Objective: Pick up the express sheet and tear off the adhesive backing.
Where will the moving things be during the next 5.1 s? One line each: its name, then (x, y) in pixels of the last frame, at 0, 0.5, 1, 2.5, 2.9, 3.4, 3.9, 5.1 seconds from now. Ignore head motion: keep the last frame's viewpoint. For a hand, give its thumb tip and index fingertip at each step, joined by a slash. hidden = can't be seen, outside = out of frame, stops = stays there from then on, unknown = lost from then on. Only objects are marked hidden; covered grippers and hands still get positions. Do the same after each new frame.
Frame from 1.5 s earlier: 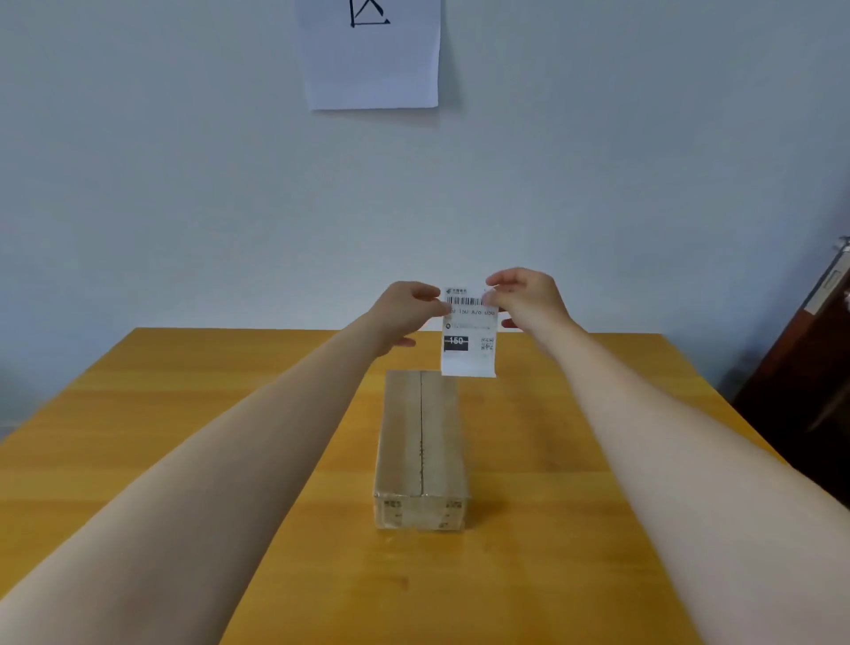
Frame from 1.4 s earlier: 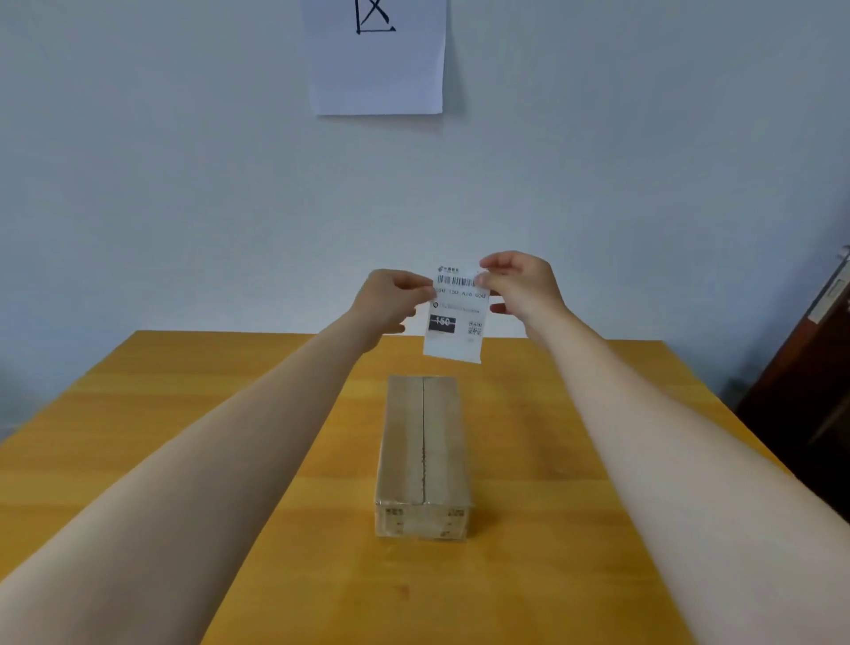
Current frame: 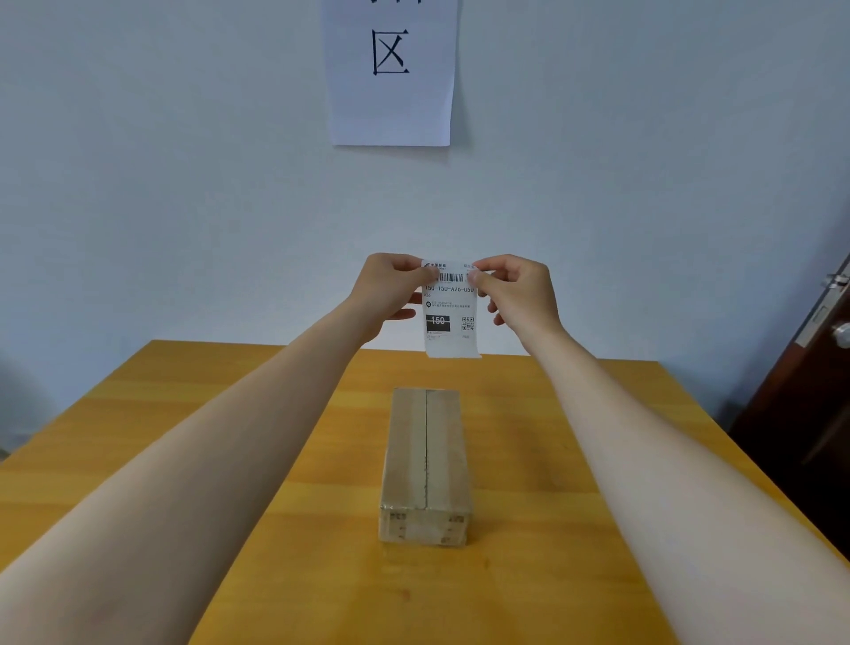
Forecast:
white printed express label: (450, 309) (475, 315) (486, 329) stops
left hand: (435, 269)/(435, 274) (468, 285)/(469, 282) (476, 287)/(480, 290) (469, 276)/(478, 286) (468, 275)/(476, 285) (473, 279)/(476, 288) (465, 280)/(473, 289) (474, 274)/(477, 289)
right hand: (474, 275)/(472, 270) (481, 281)/(479, 271) (485, 287)/(478, 300) (481, 277)/(474, 288) stops

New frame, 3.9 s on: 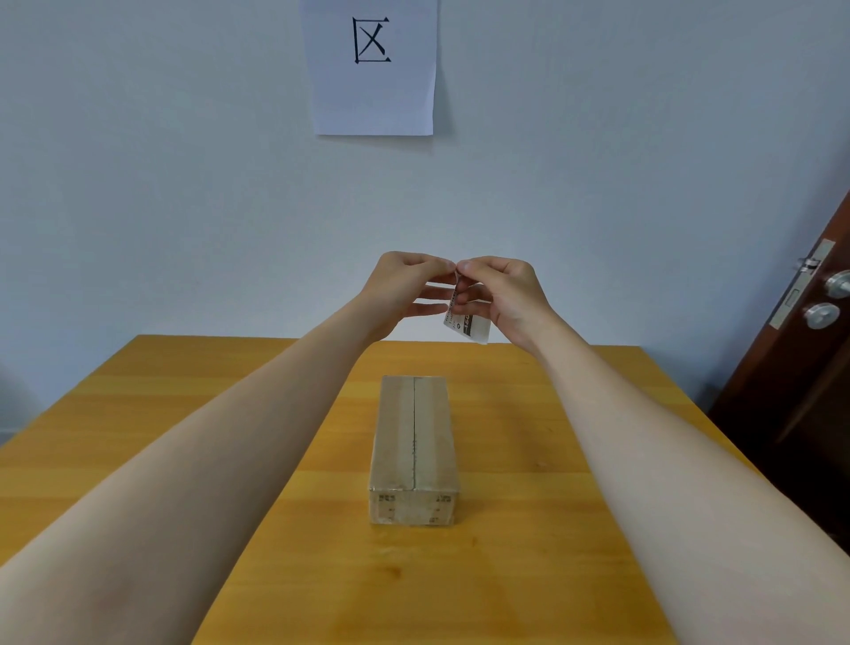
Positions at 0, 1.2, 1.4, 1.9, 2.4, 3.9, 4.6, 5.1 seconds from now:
white printed express label: (466, 313) (466, 313) (466, 310) (466, 311) (462, 313) (464, 306) (458, 308) (451, 303)

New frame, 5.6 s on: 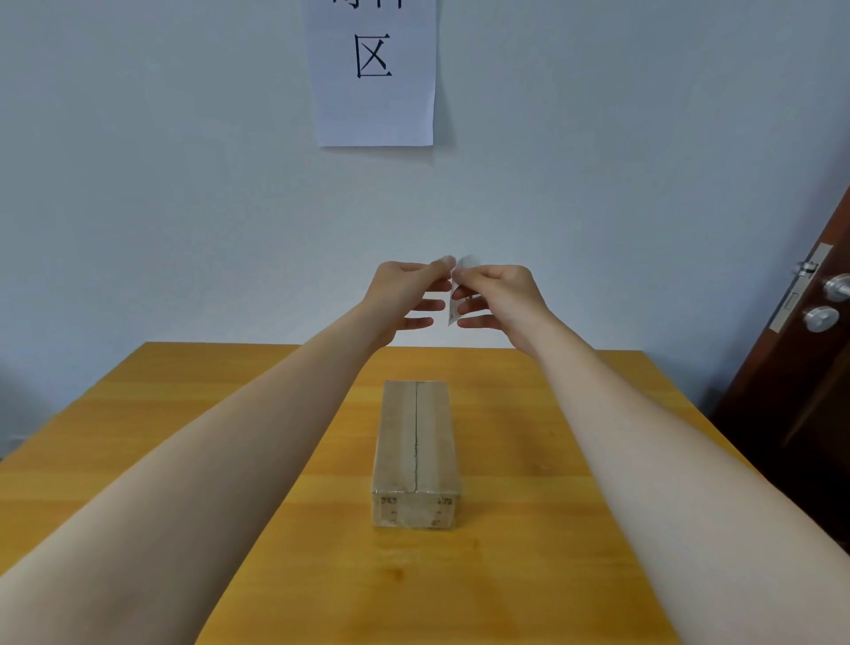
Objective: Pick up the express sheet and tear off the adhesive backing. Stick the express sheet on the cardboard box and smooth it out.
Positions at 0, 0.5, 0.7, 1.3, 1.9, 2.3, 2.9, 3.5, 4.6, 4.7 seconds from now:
white printed express label: (457, 290) (452, 290) (458, 281) (462, 274) (476, 257) (476, 254) (487, 301) (455, 326) (424, 362) (424, 368)
white backing paper: hidden (442, 290) (439, 280) (424, 278) (415, 280) (402, 272) (333, 372) stops
left hand: (449, 259)/(450, 277) (428, 270)/(433, 276) (419, 269)/(426, 273) (398, 282)/(407, 289) (383, 291)/(393, 284) (363, 298)/(377, 286) (311, 285)/(279, 304) (461, 330)/(451, 297) (408, 368)/(412, 359) (402, 374)/(408, 374)
right hand: (456, 272)/(452, 284) (464, 278)/(465, 289) (472, 272)/(471, 284) (488, 273)/(488, 284) (504, 272)/(496, 280) (510, 279)/(503, 287) (503, 288)/(497, 294) (471, 304)/(468, 314) (434, 373)/(447, 382) (435, 379)/(451, 390)

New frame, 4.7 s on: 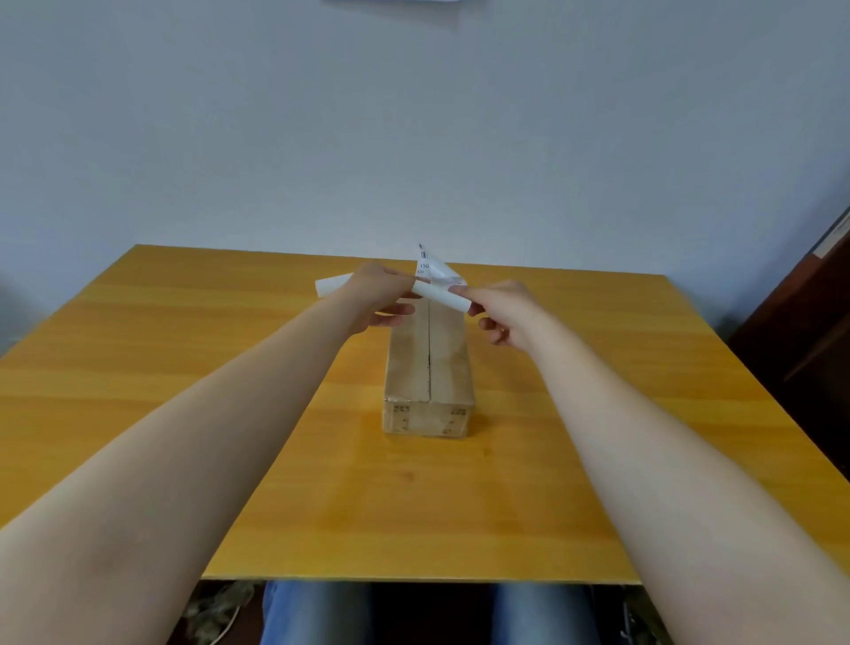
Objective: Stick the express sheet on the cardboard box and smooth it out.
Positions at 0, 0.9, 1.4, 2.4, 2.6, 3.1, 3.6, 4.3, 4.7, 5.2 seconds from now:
white printed express label: (440, 279) (430, 321) (428, 325) (424, 287) (423, 287) (424, 278) (423, 281) (425, 284) (427, 283) (429, 265)
left hand: (415, 285)/(422, 286) (409, 329)/(403, 331) (408, 329)/(395, 337) (411, 284)/(406, 298) (411, 284)/(409, 299) (410, 274)/(408, 280) (410, 275)/(412, 288) (408, 272)/(412, 286) (410, 273)/(413, 285) (413, 267)/(415, 276)
right hand: (451, 292)/(467, 305) (446, 329)/(454, 337) (442, 332)/(450, 339) (437, 288)/(442, 295) (436, 285)/(442, 293) (439, 284)/(443, 286) (439, 281)/(443, 285) (437, 279)/(443, 287) (442, 280)/(445, 288) (443, 267)/(445, 283)

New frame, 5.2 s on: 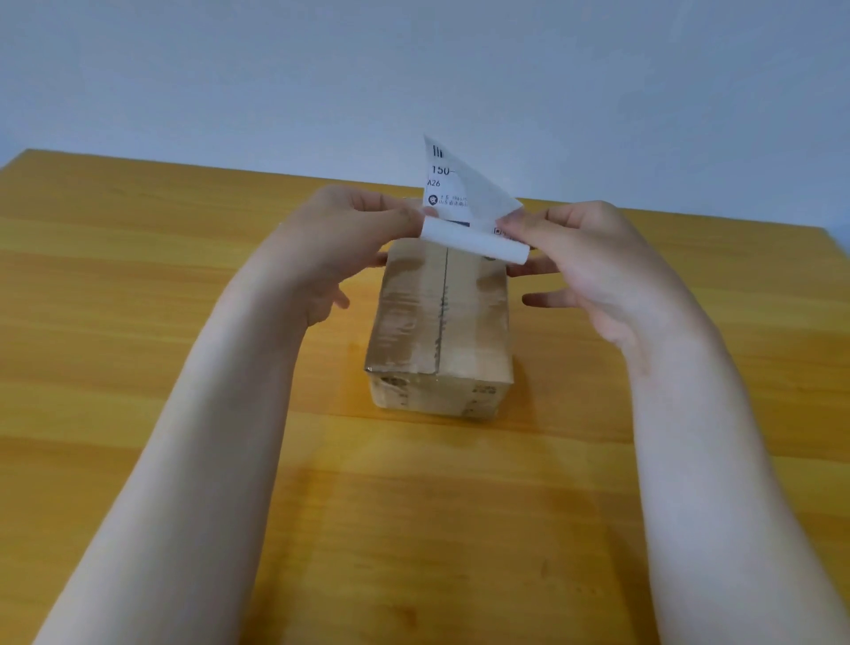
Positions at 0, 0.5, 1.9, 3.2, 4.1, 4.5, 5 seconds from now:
white printed express label: (466, 210) (456, 243) (450, 259) (454, 261) stops
left hand: (435, 214)/(438, 232) (424, 238)/(408, 256) (423, 248)/(406, 273) (440, 295)/(417, 277) (450, 299)/(423, 216) (446, 300)/(438, 225) (448, 304)/(435, 226)
right hand: (493, 216)/(493, 246) (473, 249)/(486, 283) (465, 273)/(485, 287) (470, 271)/(490, 280) (483, 259)/(485, 256) stops

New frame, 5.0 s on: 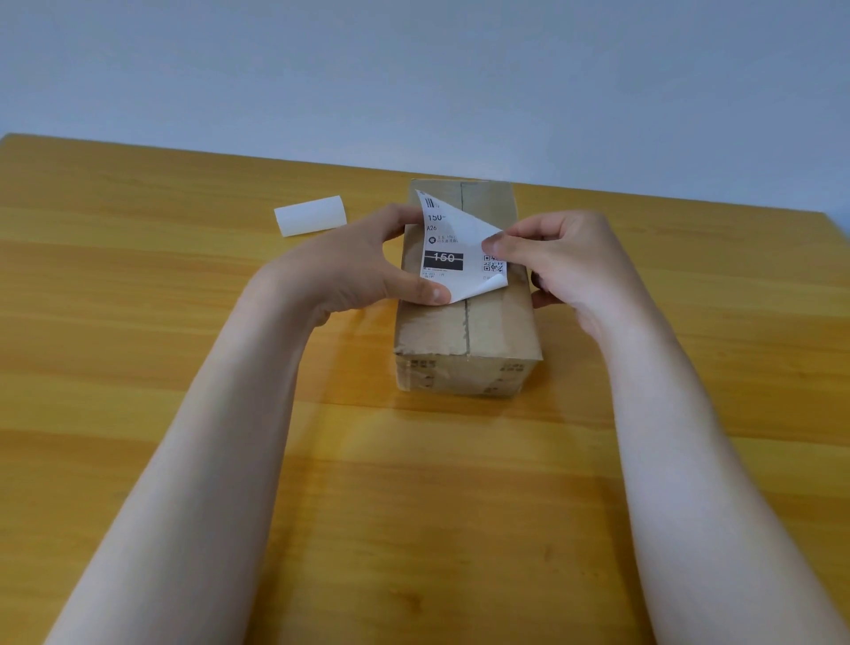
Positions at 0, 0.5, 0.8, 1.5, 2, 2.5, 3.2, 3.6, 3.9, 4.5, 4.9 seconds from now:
white printed express label: (460, 251) (465, 316) (465, 331) (468, 319) (467, 315) (469, 314) (468, 313) (468, 311) (467, 301) (467, 303) (472, 316)
left hand: (449, 292)/(435, 213) (472, 335)/(398, 253) (473, 336)/(427, 346) (466, 299)/(409, 339) (459, 300)/(425, 351) (433, 281)/(405, 322) (456, 279)/(415, 318) (443, 284)/(418, 301) (463, 287)/(418, 290) (438, 258)/(406, 284) (462, 294)/(458, 323)
right hand: (483, 243)/(489, 247) (473, 328)/(496, 309) (474, 339)/(507, 301) (471, 304)/(513, 314) (464, 302)/(508, 307) (494, 289)/(513, 308) (476, 288)/(514, 310) (488, 285)/(504, 299) (473, 285)/(501, 286) (505, 257)/(516, 297) (461, 294)/(495, 305)

